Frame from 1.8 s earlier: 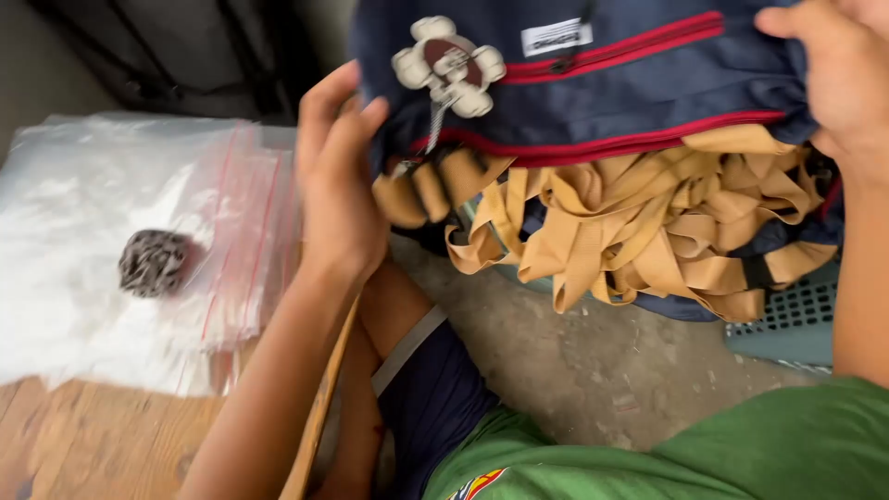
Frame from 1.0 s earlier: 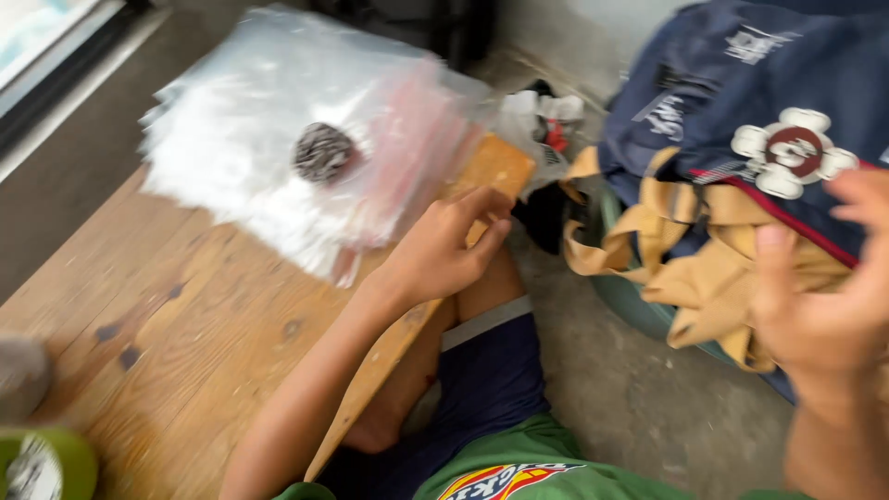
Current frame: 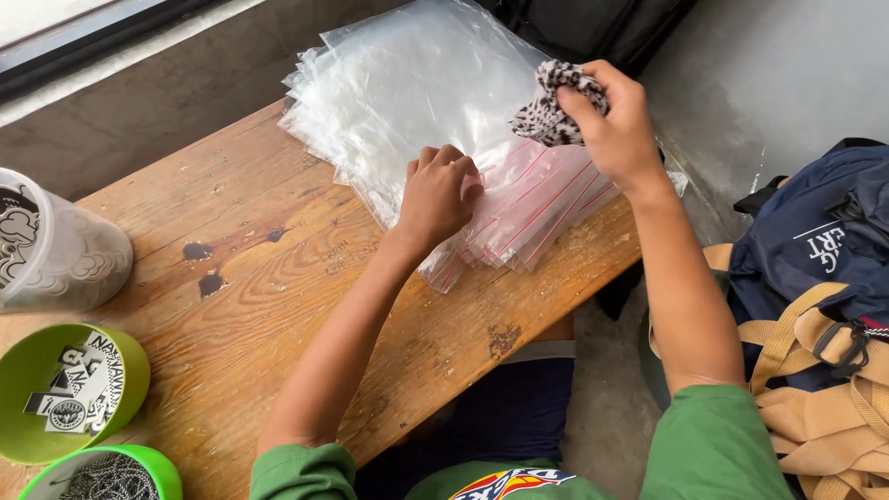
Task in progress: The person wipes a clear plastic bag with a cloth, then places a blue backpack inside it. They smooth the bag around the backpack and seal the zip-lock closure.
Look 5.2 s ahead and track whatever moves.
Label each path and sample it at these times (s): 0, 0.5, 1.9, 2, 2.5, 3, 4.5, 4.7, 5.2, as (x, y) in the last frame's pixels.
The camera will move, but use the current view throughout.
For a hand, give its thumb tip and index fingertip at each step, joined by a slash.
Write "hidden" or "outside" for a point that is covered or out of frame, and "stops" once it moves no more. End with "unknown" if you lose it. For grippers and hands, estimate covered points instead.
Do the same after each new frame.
black and white spotted cloth: (558, 106) (488, 173) (284, 449) (261, 427) (278, 384) (176, 249) (249, 362) (263, 277) (257, 314)
clear zip-lock plastic bag: hidden (313, 196) (281, 315) (274, 307) (272, 308) (290, 324) (283, 318) (298, 338) (299, 336)
left hand: (474, 186)/(473, 179) (402, 273)/(397, 274) (278, 407)/(196, 358) (300, 419)/(200, 368) (326, 441)/(199, 381) (315, 436)/(238, 376) (303, 437)/(247, 388) (305, 440)/(251, 397) (306, 441)/(252, 399)
right hand: (560, 90)/(560, 91) (493, 152)/(486, 146) (291, 436)/(252, 442) (276, 407)/(231, 397) (266, 387)/(250, 374) (184, 233)/(179, 228) (259, 370)/(251, 358) (283, 294)/(265, 288) (274, 310)/(267, 302)

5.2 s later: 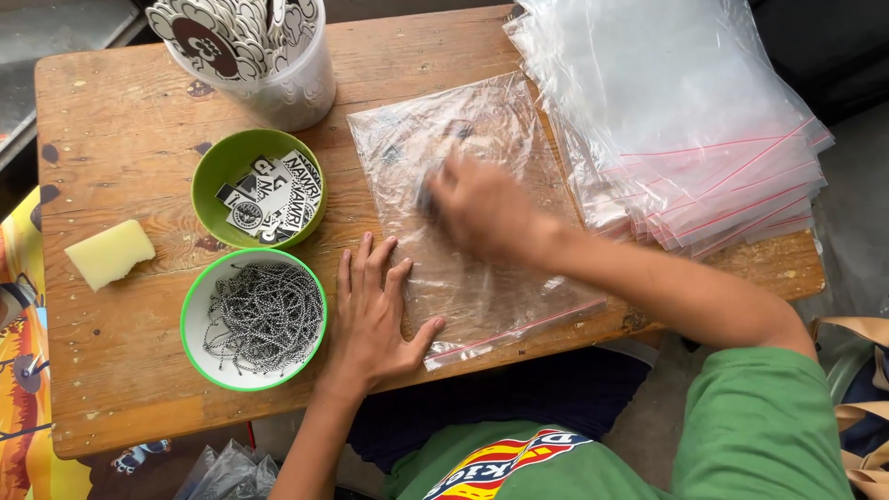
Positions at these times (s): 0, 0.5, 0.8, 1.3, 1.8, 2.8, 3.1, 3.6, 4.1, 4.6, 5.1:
black and white spotted cloth: (433, 194) (523, 123) (453, 266) (476, 269) (547, 269) (467, 257) (427, 314) (409, 276) (417, 287) (356, 148) (380, 227)
clear zip-lock plastic bag: (472, 229) (473, 222) (471, 216) (471, 215) (468, 212) (467, 215) (475, 224) (476, 229) (473, 223) (475, 233) (469, 217)
left hand: (444, 325)/(409, 268) (445, 325)/(410, 271) (447, 324)/(410, 271) (448, 326)/(409, 270) (449, 325)/(411, 269) (433, 312)/(409, 274) (413, 297)/(407, 270) (397, 296)/(406, 262) (415, 339)/(401, 249) (422, 337)/(401, 250) (421, 316)/(410, 266)
right hand: (450, 197)/(444, 187) (528, 144)/(527, 140) (464, 281)/(451, 268) (483, 288)/(469, 272) (551, 295)/(542, 278) (482, 279)/(466, 264) (443, 334)/(427, 328) (421, 312)/(402, 302) (448, 302)/(419, 291) (363, 154)/(359, 146) (391, 236)/(389, 226)

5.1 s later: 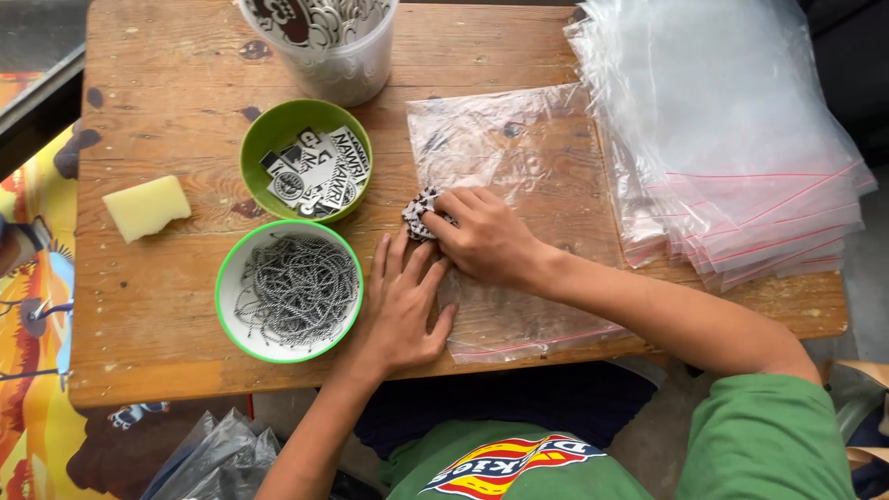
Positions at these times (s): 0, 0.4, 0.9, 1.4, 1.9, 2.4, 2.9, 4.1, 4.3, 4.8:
black and white spotted cloth: (424, 214) (544, 69) (540, 170) (535, 318) (658, 268) (762, 206) (777, 211) (455, 246) (466, 339) (462, 259)
clear zip-lock plastic bag: (517, 215) (523, 229) (524, 227) (525, 223) (532, 224) (593, 277) (543, 224) (534, 213) (531, 210) (526, 212)
left hand: (455, 309)/(450, 257) (456, 312)/(456, 265) (457, 310)/(461, 263) (461, 307)/(465, 265) (467, 301)/(468, 274) (473, 232)/(487, 254) (436, 176)/(456, 192) (433, 263)/(445, 205) (438, 258)/(448, 205) (494, 339)/(440, 236)
right hand: (433, 224)/(434, 215) (552, 79)/(555, 80) (550, 192)/(546, 181) (554, 334)/(544, 314) (656, 275)/(661, 260) (782, 202)/(768, 197) (812, 201)/(800, 200) (463, 273)/(454, 256) (487, 353)/(470, 341) (476, 271)/(466, 257)

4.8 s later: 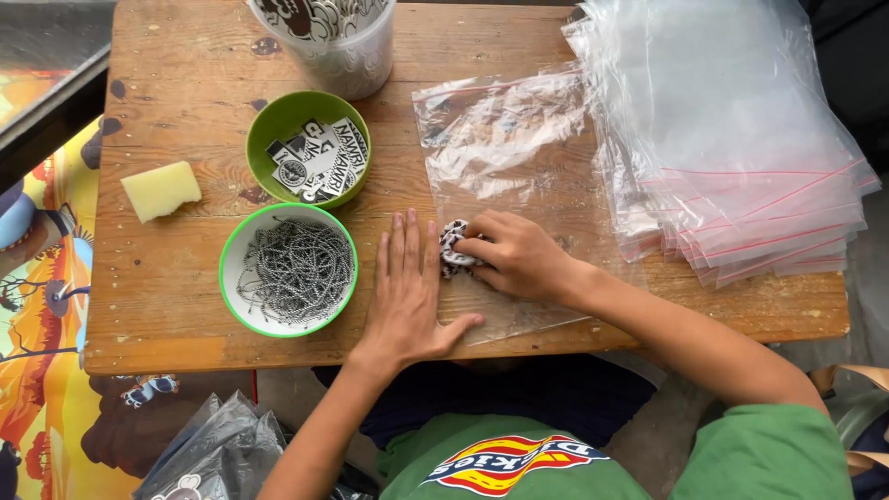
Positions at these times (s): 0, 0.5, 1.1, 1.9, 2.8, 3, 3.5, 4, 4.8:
black and white spotted cloth: (456, 247) (414, 93) (441, 208) (473, 189) (554, 156) (577, 148) (610, 214) (630, 269) (447, 279)
left hand: (484, 326)/(433, 223) (483, 317)/(442, 227) (476, 305)/(435, 226) (466, 303)/(456, 247) (468, 307)/(456, 251) (467, 308)/(456, 251) (469, 309)/(458, 252) (469, 308)/(460, 251) (437, 279)/(440, 233)
right hand: (469, 260)/(459, 245) (417, 96)/(429, 94) (449, 220)/(451, 210) (486, 203)/(487, 194) (560, 175)/(560, 167) (582, 166)/(585, 158) (600, 241)/(611, 231) (615, 287)/(628, 280) (449, 306)/(444, 297)

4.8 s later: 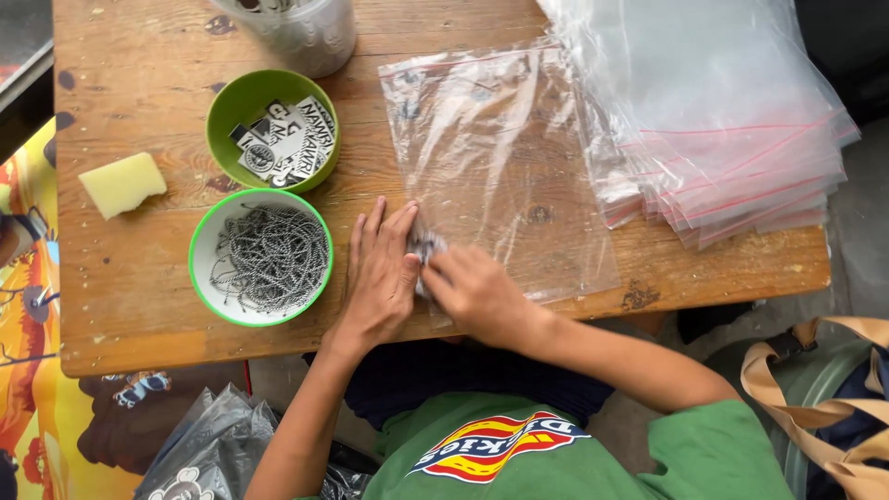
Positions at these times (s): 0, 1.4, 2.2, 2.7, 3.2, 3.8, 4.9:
black and white spotted cloth: (426, 256) (401, 160) (578, 102) (698, 135) (728, 88) stops
clear zip-lock plastic bag: (493, 181) (492, 180) (507, 196) (594, 231) (519, 182) (484, 132) (481, 153)
left hand: (416, 256)/(418, 209) (447, 298)/(431, 221) (432, 280)/(445, 259) (459, 203)/(453, 214) (443, 127)/(405, 106) (484, 191)/(484, 191) (524, 314)/(500, 219)
right hand: (432, 283)/(426, 274) (404, 153)/(412, 153) (581, 103)/(591, 92) (713, 116)/(712, 122) (785, 63)/(856, 31) (615, 190)/(637, 145) (606, 279)/(624, 243)

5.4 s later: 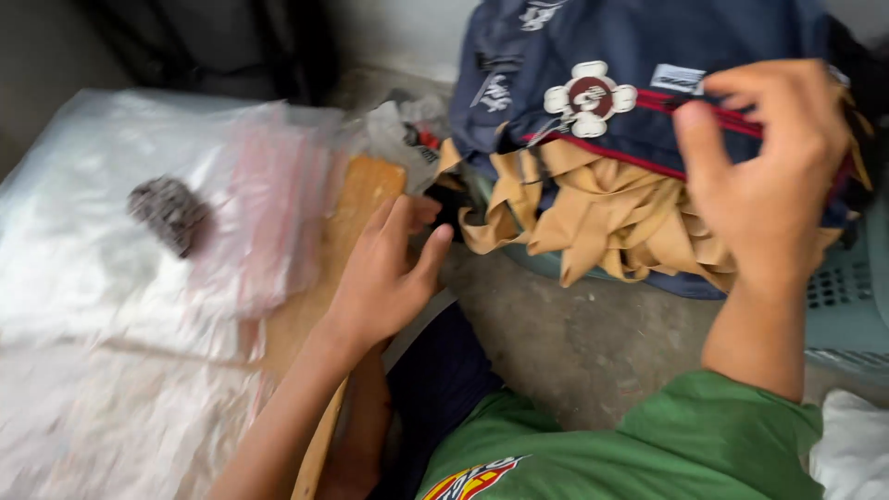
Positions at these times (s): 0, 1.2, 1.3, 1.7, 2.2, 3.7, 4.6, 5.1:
navy blue backpack with red zippers and skull tag: (681, 90) (542, 179) (417, 208) (166, 400) (152, 432) outside (273, 408) (269, 446)
clear zip-lock plastic bag: (118, 431) (118, 431) (118, 431) (118, 431) (118, 431) (118, 431) (104, 408) (82, 406)
left hand: (446, 229)/(436, 220) (336, 159)/(380, 143) (164, 247)/(267, 207) (102, 426)/(67, 414) (82, 438)/(58, 435) (85, 437)/(135, 415) (221, 455)/(211, 458) (198, 461)/(202, 462)
right hand: (692, 108)/(706, 96) (675, 164)/(664, 145) (580, 192)/(564, 177) (315, 379)/(298, 356) (271, 340)/(280, 302) outside/(119, 445) (306, 357)/(238, 318) (308, 396)/(240, 368)

